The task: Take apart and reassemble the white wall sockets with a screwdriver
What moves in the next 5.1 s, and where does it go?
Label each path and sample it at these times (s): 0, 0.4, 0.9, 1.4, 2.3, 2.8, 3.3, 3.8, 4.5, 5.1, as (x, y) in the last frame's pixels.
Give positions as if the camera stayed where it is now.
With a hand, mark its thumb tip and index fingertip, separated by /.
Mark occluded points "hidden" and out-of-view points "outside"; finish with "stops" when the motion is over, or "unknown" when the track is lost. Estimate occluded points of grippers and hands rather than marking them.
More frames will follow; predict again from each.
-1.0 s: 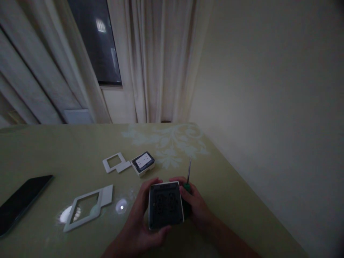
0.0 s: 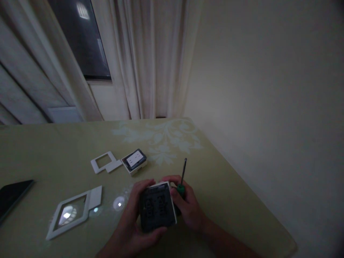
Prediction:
green-handled screwdriver: (181, 189) (176, 193) (177, 199) (182, 181) (214, 224) (199, 206) (184, 197) (201, 197) (188, 188) (177, 186)
white socket box with dark face: (158, 207) (154, 204) (154, 203) (155, 198) (163, 216) (159, 212) (160, 214) (161, 212) (163, 209) (163, 211)
left hand: (162, 222)/(150, 184) (164, 217)/(149, 185) (165, 217)/(149, 185) (158, 210)/(153, 185) (161, 205)/(159, 208) (157, 200)/(157, 205) (158, 201)/(158, 201) (158, 201)/(159, 200) (162, 231)/(163, 187) (170, 227)/(168, 197)
right hand: (171, 188)/(163, 181) (166, 226)/(162, 174) (167, 223)/(161, 177) (176, 172)/(172, 178) (202, 220)/(205, 233) (190, 200)/(194, 222) (185, 186)/(191, 211) (189, 188)/(192, 212) (179, 166)/(182, 177) (166, 187)/(169, 193)

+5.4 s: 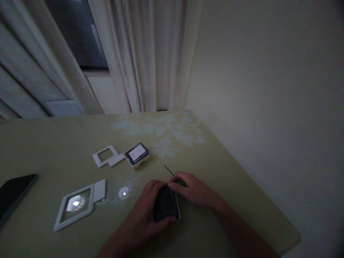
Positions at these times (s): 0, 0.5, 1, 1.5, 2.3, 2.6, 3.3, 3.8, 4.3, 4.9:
green-handled screwdriver: (180, 181) (181, 174) (182, 170) (182, 172) (182, 171) (181, 171) (182, 168) (188, 161) (181, 181) (176, 183)
white socket cover frame: (75, 206) (75, 206) (90, 197) stops
small white switch plate: (99, 190) (99, 190) (113, 185) stops
left hand: (171, 219)/(169, 186) (90, 177)/(86, 177) (87, 182)/(86, 183) (93, 186)/(93, 193) (168, 194)/(175, 198) (168, 193)/(173, 198) (170, 207)/(174, 190) (171, 216)/(169, 185) (172, 212)/(169, 188) (172, 213)/(168, 188)
right hand: (171, 184)/(171, 185) (177, 174)/(172, 162) (177, 172)/(174, 160) (178, 172)/(175, 159) (178, 171)/(175, 159) (178, 171)/(175, 158) (179, 171)/(175, 161) (187, 165)/(191, 158) (175, 162)/(183, 166) (169, 166)/(176, 169)

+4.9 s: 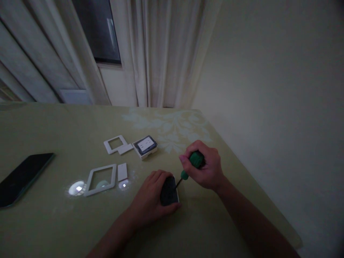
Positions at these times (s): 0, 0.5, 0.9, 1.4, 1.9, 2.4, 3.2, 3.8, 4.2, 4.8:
green-handled screwdriver: (187, 173) (186, 174) (188, 173) (188, 173) (186, 175) (183, 177) (185, 177) (182, 177) (183, 181) (181, 178)
right hand: (181, 157)/(188, 160) (180, 159)/(186, 161) (183, 159)/(190, 162) (182, 160)/(190, 163) (180, 165)/(186, 166) (185, 171)/(178, 165) (185, 181)/(169, 165) (181, 186)/(165, 162) (184, 183)/(169, 165) (188, 184)/(173, 162)

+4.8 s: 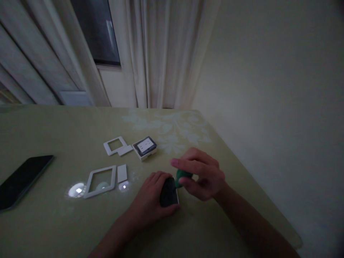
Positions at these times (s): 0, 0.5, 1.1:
right hand: (186, 185)/(172, 163) (184, 188)/(165, 168) (180, 184)/(167, 164)

